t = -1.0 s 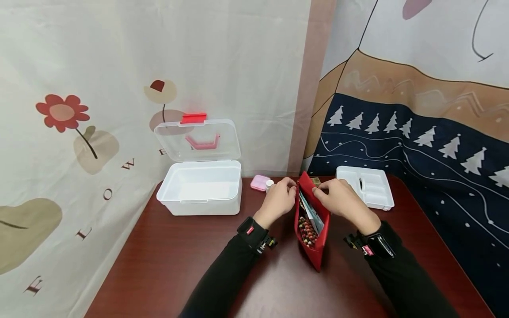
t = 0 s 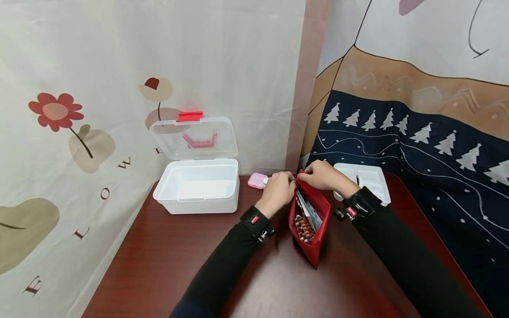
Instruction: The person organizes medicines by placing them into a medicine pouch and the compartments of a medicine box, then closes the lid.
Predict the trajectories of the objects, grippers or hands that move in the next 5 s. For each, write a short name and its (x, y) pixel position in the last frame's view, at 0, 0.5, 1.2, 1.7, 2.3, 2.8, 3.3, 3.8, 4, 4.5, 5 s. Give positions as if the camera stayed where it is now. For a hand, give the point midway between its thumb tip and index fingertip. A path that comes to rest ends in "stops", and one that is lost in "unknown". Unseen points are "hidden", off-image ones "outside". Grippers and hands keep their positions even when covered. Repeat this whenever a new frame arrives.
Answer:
red zippered pouch: (309, 220) (308, 221) (314, 221) (312, 217) (309, 209) (307, 205) (307, 205) (314, 209) (317, 211) (320, 212) (308, 205)
left hand: (296, 181) (296, 182) (298, 197) (302, 212) (316, 244) (316, 239) (316, 227) (285, 188) (291, 198) (289, 201) (273, 203)
right hand: (306, 181) (304, 179) (306, 177) (306, 172) (308, 169) (311, 189) (317, 203) (328, 203) (332, 204) (350, 215) (345, 219)

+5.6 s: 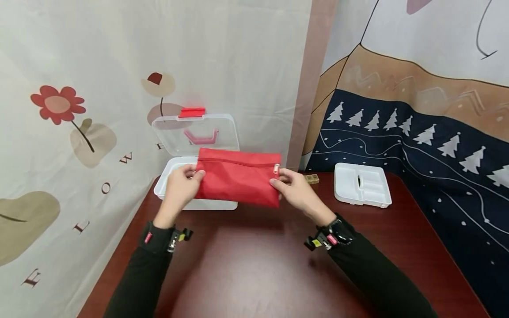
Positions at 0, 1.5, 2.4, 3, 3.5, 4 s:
red zippered pouch: (239, 178) (201, 178) stops
left hand: (204, 172) (167, 177) (212, 176) (312, 217) (341, 194) (340, 186)
right hand: (274, 178) (231, 182) (260, 178) (334, 189) (385, 181) (396, 190)

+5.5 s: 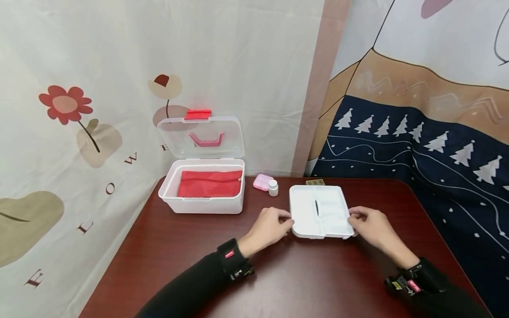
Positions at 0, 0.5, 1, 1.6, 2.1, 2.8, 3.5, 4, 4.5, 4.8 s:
white compartment tray: (321, 211) (295, 224) stops
small yellow pill box: (315, 182) (315, 182) (315, 182) (315, 182) (313, 184) (314, 185) (314, 185) (307, 196) (303, 208) (303, 208)
left hand: (296, 221) (270, 238) (268, 229) (268, 209) (269, 214) stops
right hand: (353, 217) (324, 231) (326, 222) (325, 190) (318, 181) (320, 183) (320, 184) (313, 197) (308, 209) (308, 209)

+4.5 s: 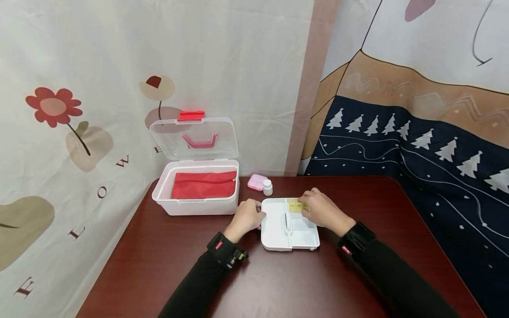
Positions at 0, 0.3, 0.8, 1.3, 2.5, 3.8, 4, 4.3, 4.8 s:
small white medicine bottle: (267, 187) (267, 187) (267, 187) (267, 187) hidden (285, 194) (292, 205) (296, 221) (305, 236)
left hand: (264, 217) (263, 217) (263, 217) (266, 215) (273, 187) (286, 197) (291, 206) (298, 221) (306, 238)
right hand: (302, 207) (302, 207) (312, 205) stops

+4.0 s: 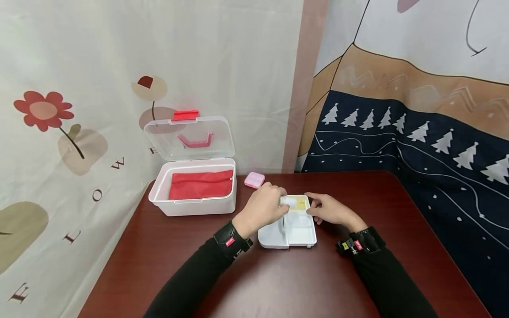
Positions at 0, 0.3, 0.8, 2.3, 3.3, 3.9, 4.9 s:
small white medicine bottle: (289, 202) (293, 219) (302, 233) stops
pink square pill case: (254, 180) (254, 180) (254, 180) hidden (261, 178) (275, 186) (274, 221)
left hand: (288, 204) (295, 219) (304, 235) (268, 177) (261, 182) (274, 187) (274, 224)

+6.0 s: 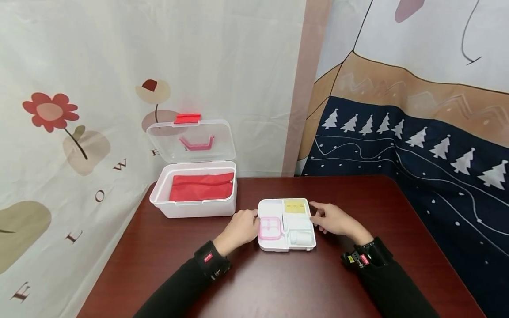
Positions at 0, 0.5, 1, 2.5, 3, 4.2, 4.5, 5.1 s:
white compartment tray: (286, 224) (287, 223) (285, 210) (183, 177) (180, 176) (180, 184) stops
small yellow pill box: (295, 207) (295, 207) (293, 190) (199, 163) (195, 162) (197, 170) stops
small white medicine bottle: (301, 238) (301, 238) (300, 223) (191, 186) (188, 186) (189, 195) (193, 196) (193, 196)
pink square pill case: (270, 228) (270, 228) (267, 214) (167, 184) (163, 182) (164, 189) stops
left hand: (258, 218) (260, 222) (254, 211) (157, 175) (152, 173) (157, 179) (159, 171) (164, 171)
right hand: (312, 213) (312, 215) (311, 199) (205, 169) (203, 168) (211, 169) (233, 157) (241, 159)

